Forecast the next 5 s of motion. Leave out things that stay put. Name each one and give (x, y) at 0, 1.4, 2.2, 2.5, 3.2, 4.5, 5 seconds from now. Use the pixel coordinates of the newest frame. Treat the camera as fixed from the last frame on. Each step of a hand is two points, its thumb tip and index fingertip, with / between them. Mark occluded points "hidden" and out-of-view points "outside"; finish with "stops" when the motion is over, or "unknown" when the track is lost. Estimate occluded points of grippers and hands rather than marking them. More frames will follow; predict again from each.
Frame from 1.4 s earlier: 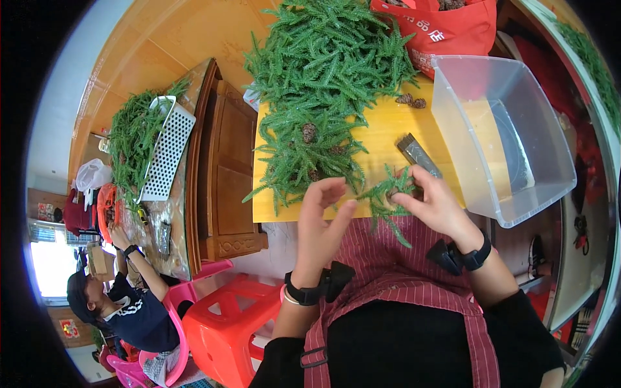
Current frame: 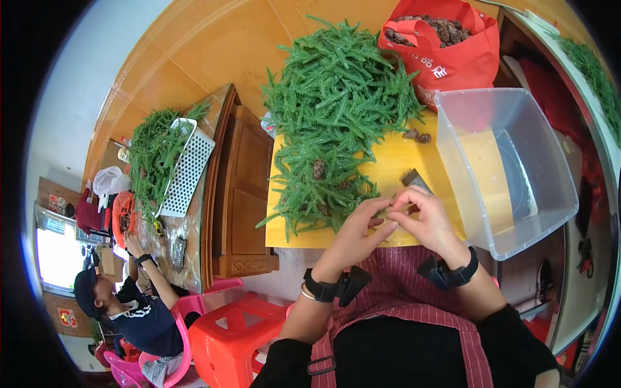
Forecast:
small green pine sprig ring with pine cone: (386, 212) (367, 204) hidden hidden hidden hidden hidden
green artificial pine sprig: hidden hidden (393, 188) (402, 197) (404, 195) (410, 196) (411, 194)
left hand: (391, 226)/(391, 199) (338, 45)/(330, 53) (378, 183)/(364, 147) (400, 208)/(389, 167) (394, 205)/(390, 171) (400, 209)/(395, 191) (400, 211)/(399, 199)
right hand: (395, 212)/(396, 207) (407, 214)/(406, 211) (444, 188)/(444, 161) (420, 198)/(417, 176) (418, 197)/(415, 175) (423, 197)/(424, 184) (426, 196)/(428, 186)

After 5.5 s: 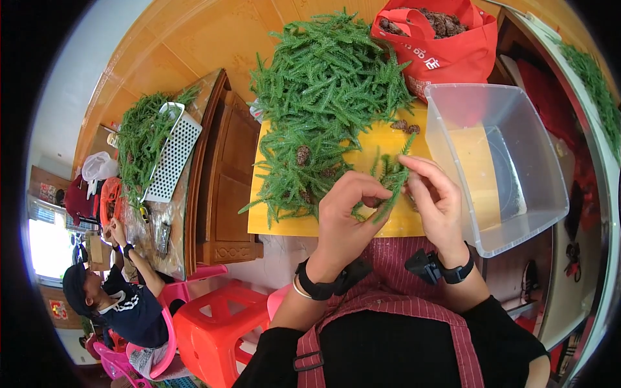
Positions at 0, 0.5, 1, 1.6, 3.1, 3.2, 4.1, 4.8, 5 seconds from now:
green artificial pine sprig: (392, 182) (390, 189) (390, 200) (390, 200) (385, 203) (385, 203) (384, 212) (380, 210) (381, 215)
left hand: (384, 206)/(384, 195) (384, 196)/(366, 153) (379, 189)/(375, 178) (377, 189)/(378, 179) (375, 189)/(379, 186) (375, 190)/(379, 187) (375, 204)/(374, 197) (369, 198)/(371, 190) (366, 202)/(367, 196)
right hand: (407, 188)/(404, 160) (399, 204)/(390, 165) (405, 191)/(397, 167) (407, 189)/(399, 171) (402, 197)/(393, 195) (401, 197)/(394, 196) (397, 207)/(394, 208) (397, 208)/(393, 200) (396, 211)/(385, 205)

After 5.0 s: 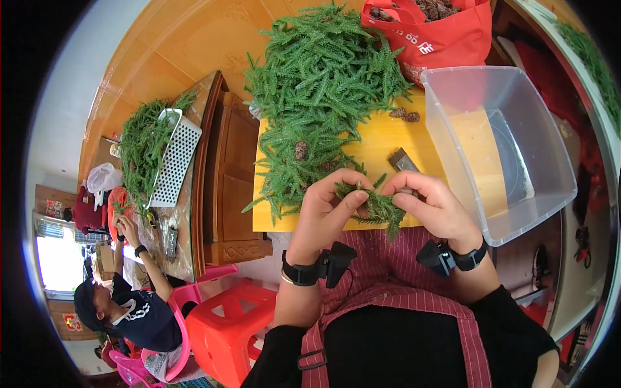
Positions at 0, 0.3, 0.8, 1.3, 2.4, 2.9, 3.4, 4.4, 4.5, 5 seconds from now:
green artificial pine sprig: (380, 206) (380, 207) (384, 209) (381, 214) (373, 200) (371, 193) (371, 181) (378, 190) (379, 198) (378, 187)
left hand: (365, 193)/(366, 188) (368, 197)/(369, 191) (372, 205)/(369, 189) (370, 203)/(369, 194) (366, 196)/(363, 188) (365, 202)/(360, 193) (368, 197)/(366, 189) stops
right hand: (396, 201)/(385, 195) (396, 204)/(386, 194) (397, 199)/(385, 190) (392, 206)/(381, 194) (394, 187)/(398, 183) (396, 192)/(401, 189) (394, 198)/(391, 184) (388, 195)/(391, 185) (389, 192)/(389, 184) (383, 197)/(388, 190)

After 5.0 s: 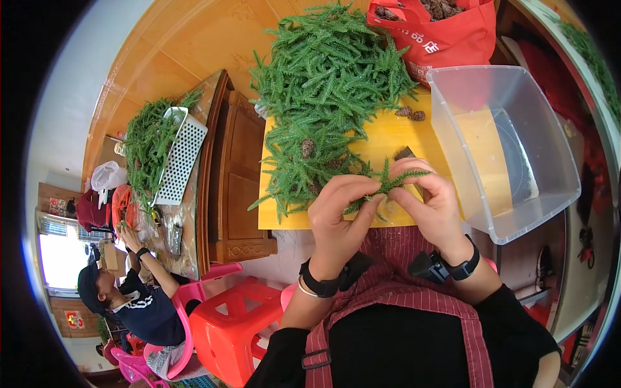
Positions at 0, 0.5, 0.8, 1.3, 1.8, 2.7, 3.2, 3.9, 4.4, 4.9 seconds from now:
green artificial pine sprig: (385, 184) (387, 187) (388, 192) (388, 198) (386, 201) (389, 200) (388, 203) (385, 204) (389, 215) (381, 214)
left hand: (374, 195)/(373, 184) (377, 196)/(378, 187) (380, 197)/(378, 187) (374, 194)/(378, 184) (381, 208)/(387, 182) (379, 201)/(380, 185) (382, 205)/(378, 191) (371, 202)/(376, 192) (380, 211)/(383, 203) (374, 208)/(371, 197)
right hand: (390, 195)/(395, 187) (394, 197)/(398, 184) (395, 196)/(398, 187) (407, 187)/(397, 184) (398, 188)/(395, 201) (401, 193)/(388, 190) (398, 195)/(386, 192) (393, 190)/(387, 204) (396, 206)/(392, 213) (391, 205)/(396, 202)

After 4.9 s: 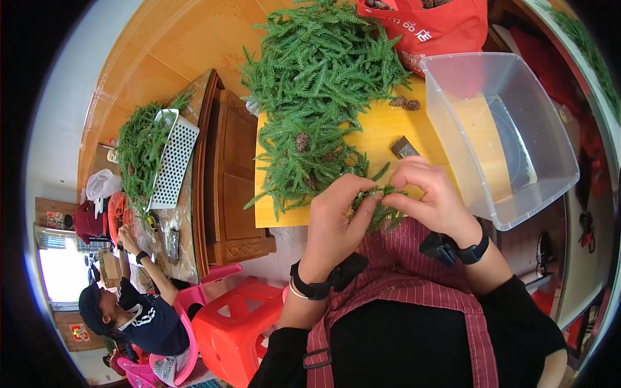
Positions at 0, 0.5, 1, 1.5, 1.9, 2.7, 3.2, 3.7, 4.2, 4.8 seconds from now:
green artificial pine sprig: (382, 205) (386, 209) (386, 185) (380, 192) (383, 198) (387, 188) (386, 188) (381, 196) (389, 191) (387, 195)
left hand: (374, 199)/(371, 188) (378, 202)/(381, 193) (373, 192)/(379, 178) (367, 200)/(375, 191) (368, 206)/(382, 198) (376, 198)/(375, 186) (381, 197)/(378, 187) (376, 185)/(373, 186) (382, 187)/(381, 183) (382, 189)/(380, 189)
right hand: (391, 194)/(396, 192) (391, 209)/(398, 202) (392, 183)/(402, 179) (392, 208)/(387, 203) (390, 217)/(386, 202) (392, 198)/(389, 187) (393, 198)/(389, 186) (397, 187)/(389, 176) (400, 192)/(397, 175) (395, 199)/(401, 187)

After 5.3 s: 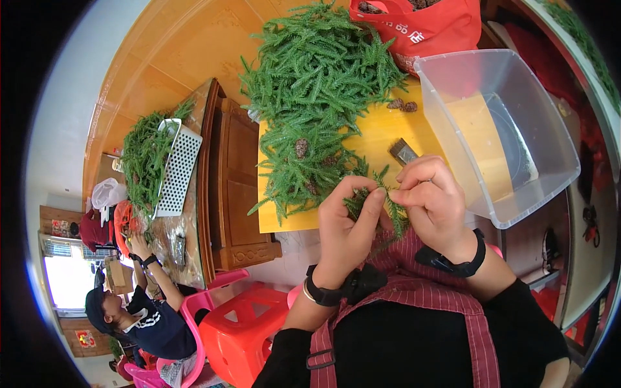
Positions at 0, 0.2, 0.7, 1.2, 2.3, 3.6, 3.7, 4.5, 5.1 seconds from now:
left hand: (378, 193)/(378, 196) (379, 192)/(377, 191) (376, 207)/(380, 202) (377, 206)/(379, 203) (372, 207)/(367, 194) (376, 205)/(380, 195) (376, 204)/(380, 194) (376, 201)/(379, 193) (371, 199)/(373, 189)
right hand: (400, 190)/(403, 195) (402, 196)/(403, 193) (401, 221)/(397, 203) (391, 227)/(400, 210) (387, 217)/(398, 205) (394, 209)/(389, 207) (395, 208)/(389, 207) (394, 206)/(391, 204) (393, 209)/(388, 198)

